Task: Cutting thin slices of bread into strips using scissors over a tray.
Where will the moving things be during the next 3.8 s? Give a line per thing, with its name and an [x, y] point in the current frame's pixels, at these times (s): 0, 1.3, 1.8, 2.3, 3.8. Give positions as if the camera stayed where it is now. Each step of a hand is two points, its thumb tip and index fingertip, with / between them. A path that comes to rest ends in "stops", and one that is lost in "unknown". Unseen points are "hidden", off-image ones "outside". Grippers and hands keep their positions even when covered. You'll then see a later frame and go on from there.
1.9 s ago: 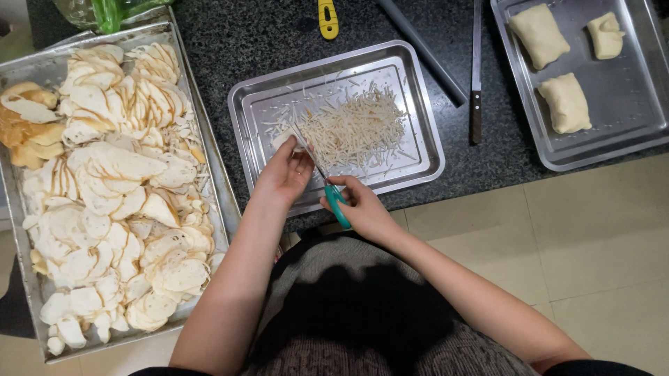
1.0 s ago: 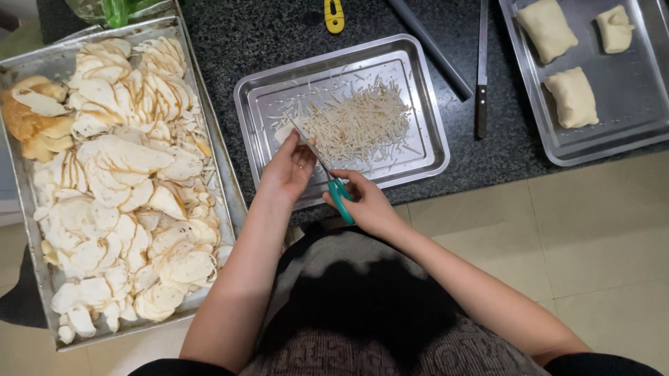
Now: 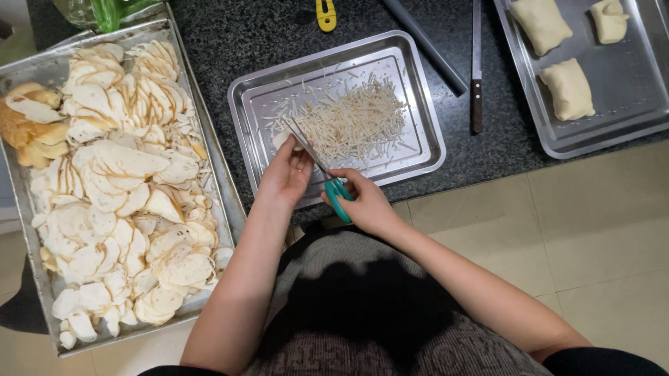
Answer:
teal-handled scissors: [329, 181] [334, 181] [328, 190] [336, 182] [346, 181]
small thin bread slice: [284, 140] [298, 148] [291, 154] [294, 152] [310, 142]
left hand: [292, 133]/[297, 139] [290, 146]/[303, 152] [288, 150]/[298, 157] [294, 148]/[302, 154] [307, 137]/[315, 142]
right hand: [323, 198]/[330, 176] [324, 199]/[333, 180] [316, 212]/[332, 187] [327, 207]/[336, 180] [338, 198]/[344, 183]

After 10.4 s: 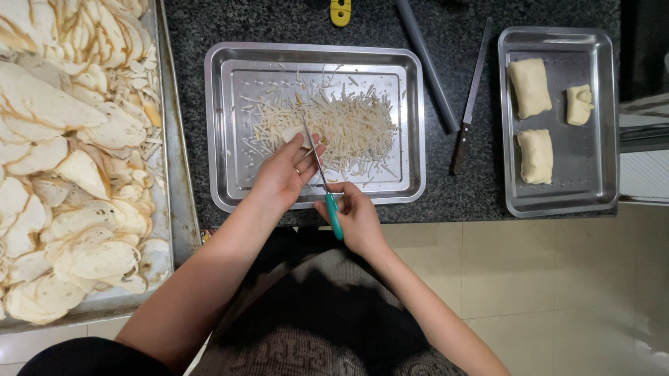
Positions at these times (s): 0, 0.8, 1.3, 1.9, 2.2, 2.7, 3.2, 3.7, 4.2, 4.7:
left hand: [299, 133]/[302, 135] [291, 130]/[301, 139] [287, 128]/[296, 136] [288, 132]/[295, 136] [290, 132]/[291, 140] stops

